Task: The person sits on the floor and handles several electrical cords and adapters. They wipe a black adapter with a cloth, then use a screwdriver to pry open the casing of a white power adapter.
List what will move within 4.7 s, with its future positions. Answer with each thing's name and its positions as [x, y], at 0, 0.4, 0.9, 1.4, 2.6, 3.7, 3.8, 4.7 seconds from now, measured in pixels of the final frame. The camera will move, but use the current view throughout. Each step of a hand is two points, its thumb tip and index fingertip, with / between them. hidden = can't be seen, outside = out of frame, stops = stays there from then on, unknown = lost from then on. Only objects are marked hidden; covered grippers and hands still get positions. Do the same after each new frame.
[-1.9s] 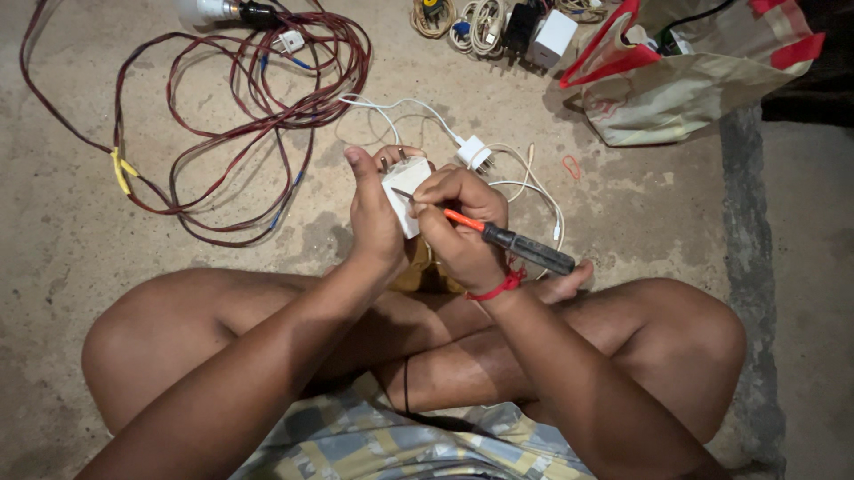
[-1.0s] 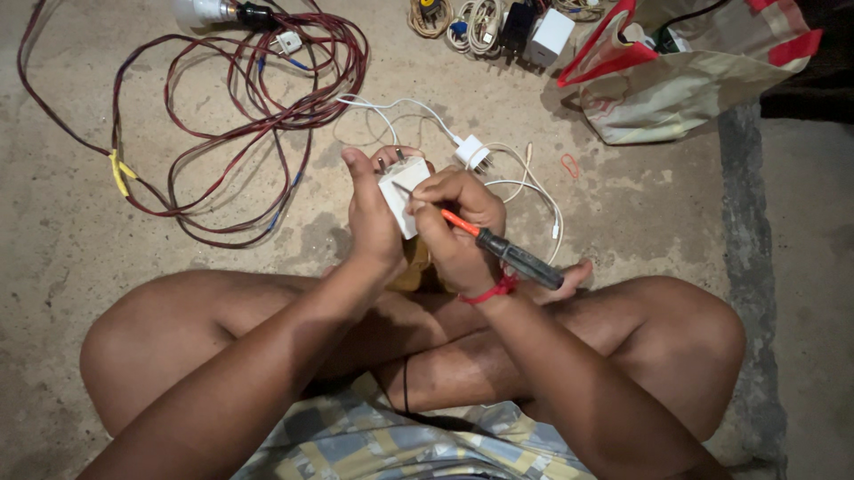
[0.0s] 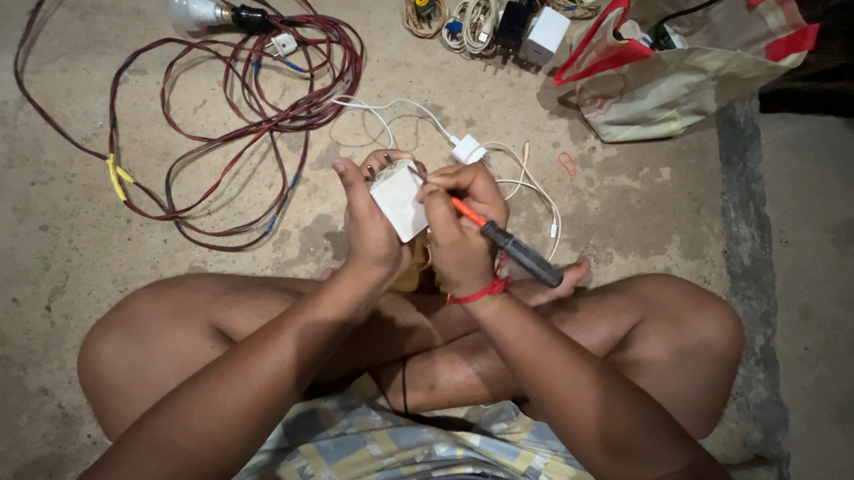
left hand: [333, 162]/[402, 162] [333, 164]/[402, 162] [326, 165]/[397, 161] [329, 163]/[402, 163] [319, 151]/[392, 151] [322, 151]/[398, 151] stops

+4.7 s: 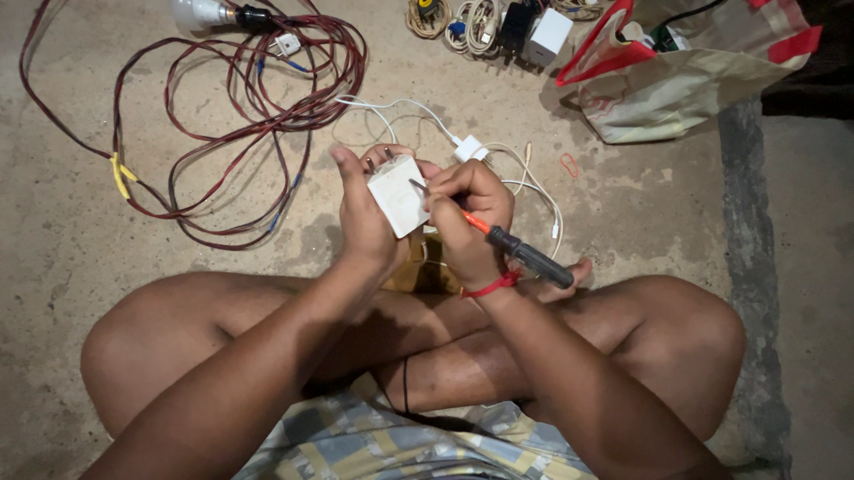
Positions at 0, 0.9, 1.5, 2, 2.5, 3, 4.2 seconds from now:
white power adapter with cable: [400, 195] [420, 194] [398, 190] [408, 202] [406, 195] [397, 182] [391, 121]
orange and black screwdriver: [495, 235] [459, 196] [533, 186] [456, 200] [502, 180] [515, 168] hidden
left hand: [330, 152]/[402, 155] [356, 156]/[430, 168] [325, 141]/[411, 149] [350, 152]/[420, 169] [341, 143]/[421, 156] [330, 135]/[407, 139] [414, 140]/[383, 92]
right hand: [436, 191]/[439, 196] [387, 211]/[410, 149] [493, 140]/[474, 165] [402, 189]/[407, 148] [456, 147]/[453, 130] [481, 130]/[461, 143] outside/[555, 369]

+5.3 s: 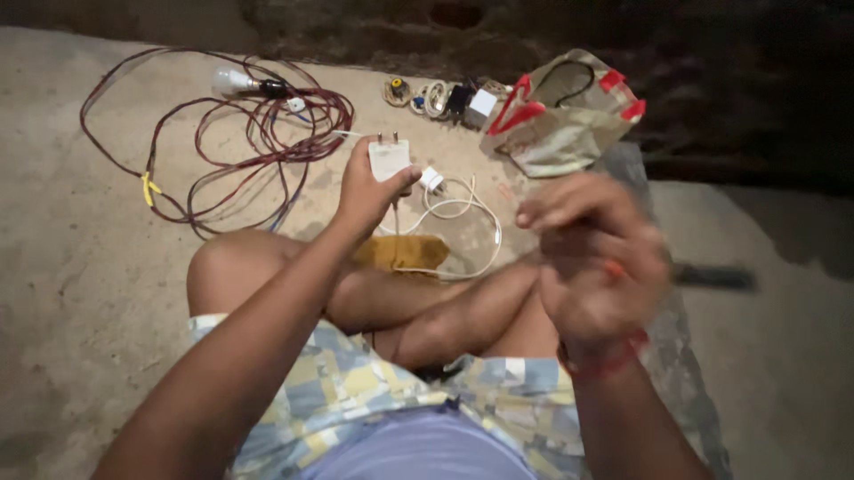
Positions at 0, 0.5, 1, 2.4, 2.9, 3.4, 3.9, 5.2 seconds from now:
white power adapter with cable: [388, 159] [412, 182] [415, 185] [415, 177] stops
orange and black screwdriver: [654, 273] [493, 203] [488, 229] [499, 208] [483, 217] [495, 211] [487, 214] [487, 213]
left hand: [415, 171]/[394, 147] [414, 177]/[420, 144] [358, 139]/[427, 147] [359, 130]/[429, 137] [353, 135]/[422, 138] stops
right hand: [653, 231]/[557, 228] [438, 185]/[432, 174] [423, 197]/[424, 188] [428, 171]/[434, 169] [418, 179]/[423, 174] [430, 173]/[433, 167] [424, 178]/[425, 174] [427, 171]/[430, 166]

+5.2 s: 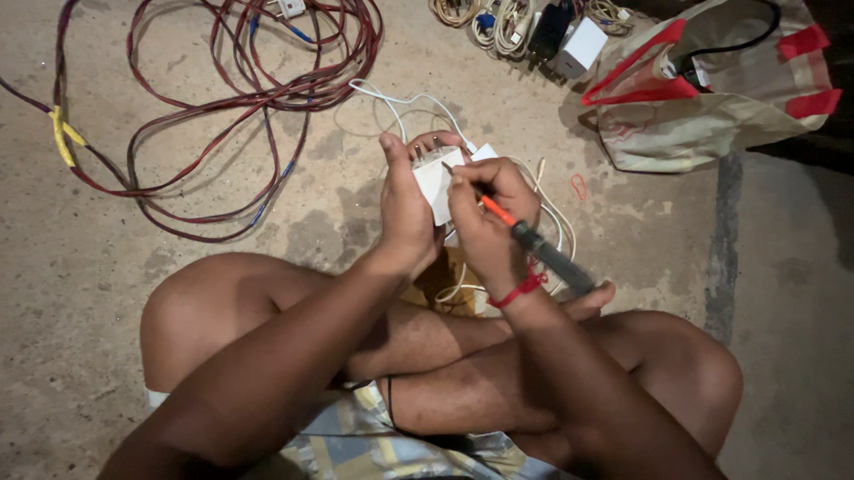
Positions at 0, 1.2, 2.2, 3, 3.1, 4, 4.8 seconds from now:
right hand: [457, 180]/[461, 175] [463, 173]/[466, 173] [449, 185]/[453, 182] [463, 172]/[464, 172] [453, 184]/[454, 180] [448, 194]/[450, 190] [454, 183]/[457, 179]

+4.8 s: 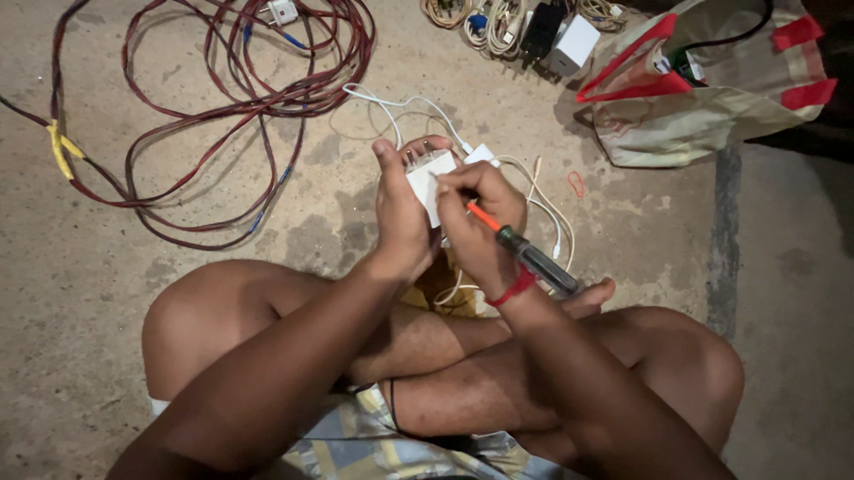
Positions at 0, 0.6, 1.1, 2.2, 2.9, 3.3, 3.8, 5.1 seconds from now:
orange and black screwdriver: [506, 235] [510, 232] [509, 230] [501, 240] [508, 229] [518, 221] [472, 212] [460, 200]
right hand: [444, 185]/[447, 180] [449, 184]/[450, 179] [443, 189]/[445, 184] [438, 196]/[440, 190] [443, 185]/[444, 180] [487, 157]/[475, 141] [427, 181]/[448, 139] [410, 190]/[455, 131]

